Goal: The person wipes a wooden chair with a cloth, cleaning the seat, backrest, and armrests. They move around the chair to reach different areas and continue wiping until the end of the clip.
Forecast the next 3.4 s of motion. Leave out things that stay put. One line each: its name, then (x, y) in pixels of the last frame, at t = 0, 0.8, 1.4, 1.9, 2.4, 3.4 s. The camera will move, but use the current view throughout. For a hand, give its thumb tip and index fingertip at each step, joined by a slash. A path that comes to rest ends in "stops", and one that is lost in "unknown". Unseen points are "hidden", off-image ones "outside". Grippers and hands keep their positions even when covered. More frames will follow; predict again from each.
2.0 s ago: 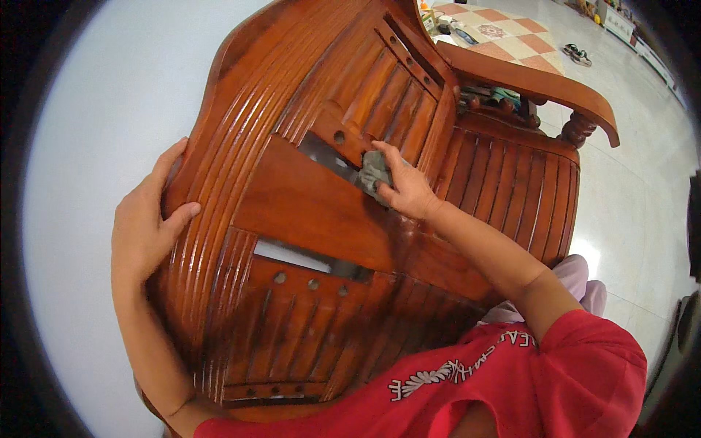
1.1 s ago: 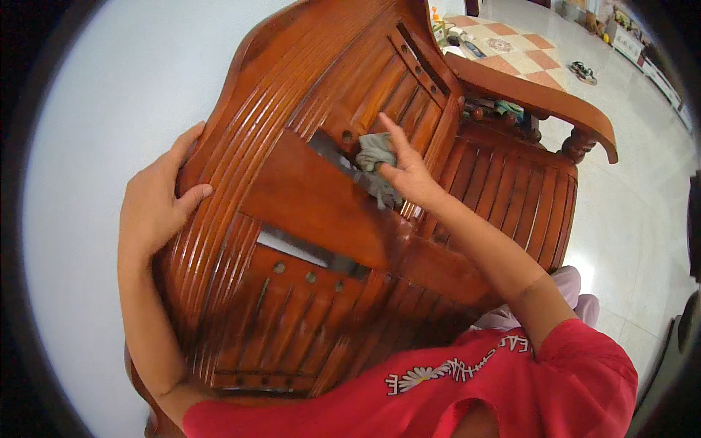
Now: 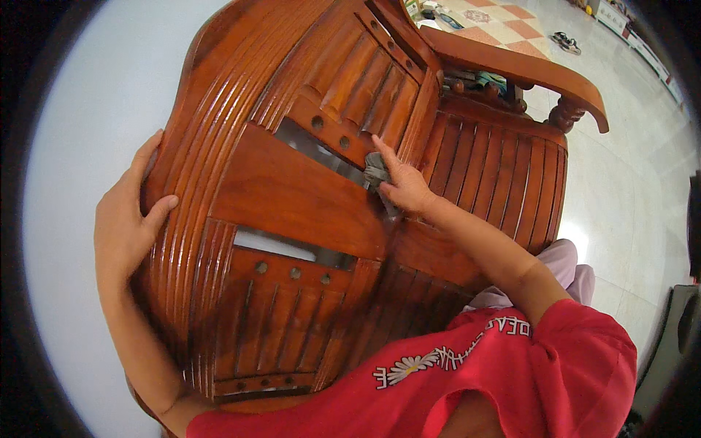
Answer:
gray-green cleaning cloth: (377, 175) (301, 61) (394, 134) (381, 68) (378, 118) (201, 100)
left hand: (174, 194)/(158, 132) (175, 197)/(156, 134) (169, 202)/(157, 132) (169, 205)/(157, 131) (174, 201)/(157, 133) (177, 193)/(160, 147)
right hand: (384, 186)/(378, 137) (308, 71)/(310, 35) (386, 145)/(389, 119) (369, 45)/(378, 28) (385, 135)/(375, 114) (196, 156)/(163, 128)

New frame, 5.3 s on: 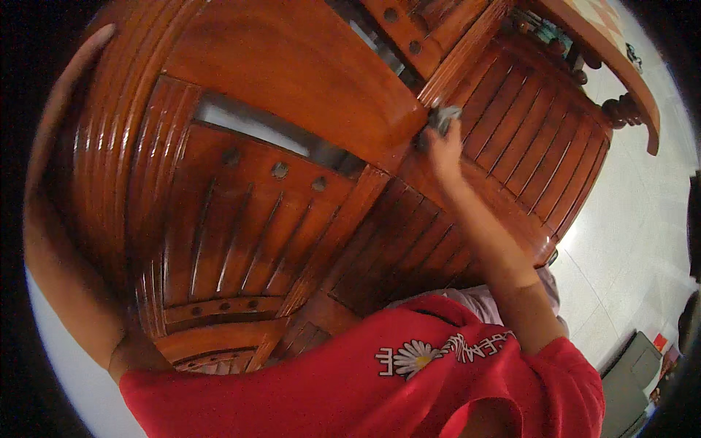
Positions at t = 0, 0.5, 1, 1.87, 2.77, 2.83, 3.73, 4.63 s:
gray-green cleaning cloth: (441, 120) (295, 210) (347, 220) (237, 229) (235, 246) (268, 239) (284, 158) (417, 118)
right hand: (426, 128)/(439, 118) (263, 236)/(248, 212) (340, 251)/(323, 242) (461, 229)/(466, 207) (496, 238)/(499, 230) (495, 239)/(498, 232) (490, 253)/(493, 245) (481, 251)/(485, 247)

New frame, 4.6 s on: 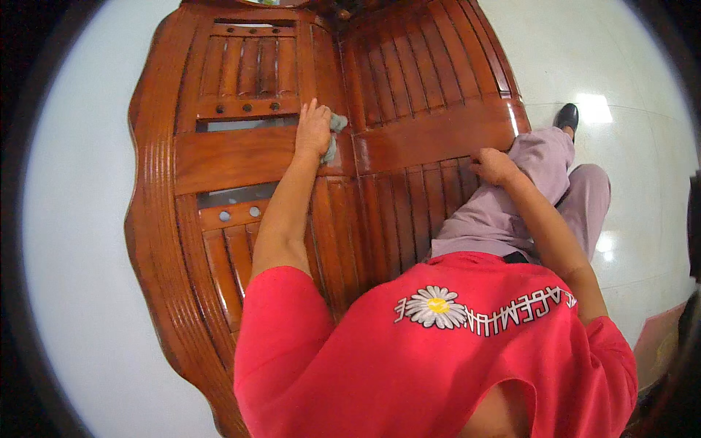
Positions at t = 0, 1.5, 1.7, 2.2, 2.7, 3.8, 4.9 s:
gray-green cleaning cloth: (333, 131) (357, 73) (349, 43) (405, 37) (385, 32) (454, 17) (449, 122)
left hand: (326, 124)/(328, 114) (380, 74)/(366, 58) (373, 35)/(360, 27) (440, 37)/(437, 16) (398, 35)/(391, 23) (469, 39)/(488, 32) (455, 139)/(457, 111)
right hand: (471, 167)/(475, 162) (454, 99)/(458, 74) stops

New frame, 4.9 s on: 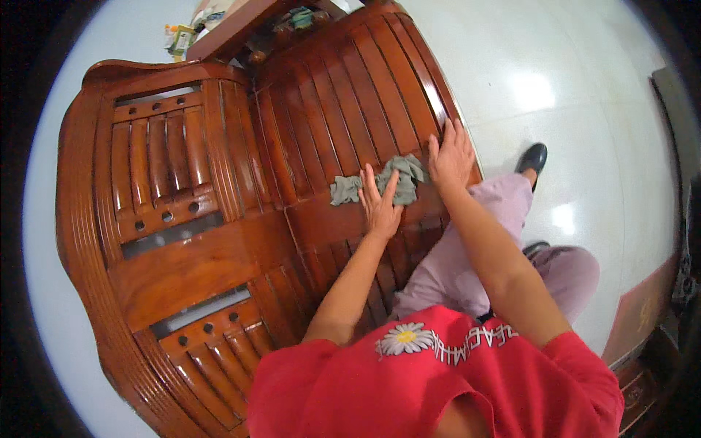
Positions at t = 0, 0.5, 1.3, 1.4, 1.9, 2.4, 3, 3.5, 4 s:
gray-green cleaning cloth: (389, 182) (327, 52) (299, 100) (293, 85) (273, 97) (305, 208) (269, 103) (383, 154) (314, 233)
left hand: (398, 199)/(396, 169) (348, 49)/(329, 35) (313, 108)/(298, 92) (309, 84)/(289, 75) (286, 108)/(275, 104) (316, 227)/(310, 222) (277, 109)/(263, 109) (398, 186)/(389, 172) (329, 256)/(318, 245)
right hand: (433, 137)/(450, 121) (431, 150)/(454, 127) (434, 146)/(454, 124) (436, 149)/(456, 127) (432, 145)/(452, 122) (432, 139)/(453, 118) (435, 147)/(456, 124) (430, 136)/(452, 115) (452, 146)/(459, 136)

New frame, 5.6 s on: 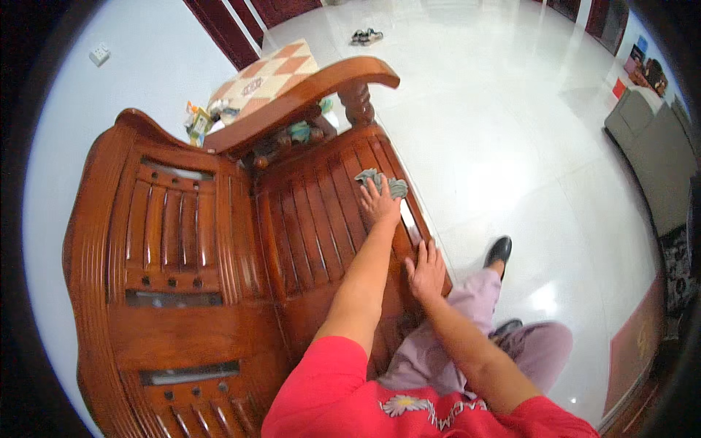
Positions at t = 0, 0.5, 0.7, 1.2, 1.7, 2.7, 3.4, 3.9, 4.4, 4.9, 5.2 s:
gray-green cleaning cloth: (381, 183) (362, 167) (364, 236) (324, 253) (410, 232) (388, 246) (381, 193) (306, 188) (323, 173) (315, 157) (303, 165)
left hand: (401, 201)/(385, 178) (375, 182)/(363, 162) (372, 260)/(365, 235) (335, 266)/(323, 248) (413, 256)/(416, 231) (305, 253)/(288, 249) (305, 268)/(291, 260) (312, 270)/(296, 263) (290, 207)/(278, 201) (297, 205)/(283, 198) (300, 201)/(287, 194)
right hand: (412, 259)/(429, 242) (406, 261)/(424, 243) (410, 256)/(429, 238) (410, 257)/(427, 238) (427, 247)/(442, 232) (372, 263)/(378, 233) (383, 191)/(379, 166) (307, 200)/(301, 197) (327, 177)/(317, 168) (318, 144)/(318, 135) (286, 140)/(284, 134)

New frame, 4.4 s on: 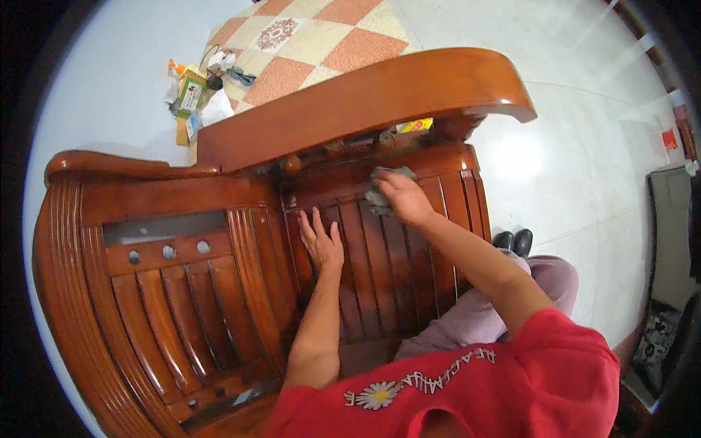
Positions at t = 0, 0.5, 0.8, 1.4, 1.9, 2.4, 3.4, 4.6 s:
gray-green cleaning cloth: (384, 188) (368, 146) (351, 157) (315, 182) (456, 158) (470, 63) (417, 46) (420, 45)
left hand: (332, 222)/(314, 209) (341, 217)/(321, 204) (345, 213)/(326, 199) (339, 219)/(321, 206) (340, 216)/(322, 202) (334, 219)/(315, 208) (410, 136)/(414, 127) (405, 138)/(406, 128)
right hand: (390, 195)/(377, 179) (375, 129)/(375, 113) (332, 124)/(329, 112) (332, 206)/(326, 197) (469, 183)/(464, 173) (480, 71)/(467, 48) (425, 43)/(437, 43) (427, 50)/(438, 52)

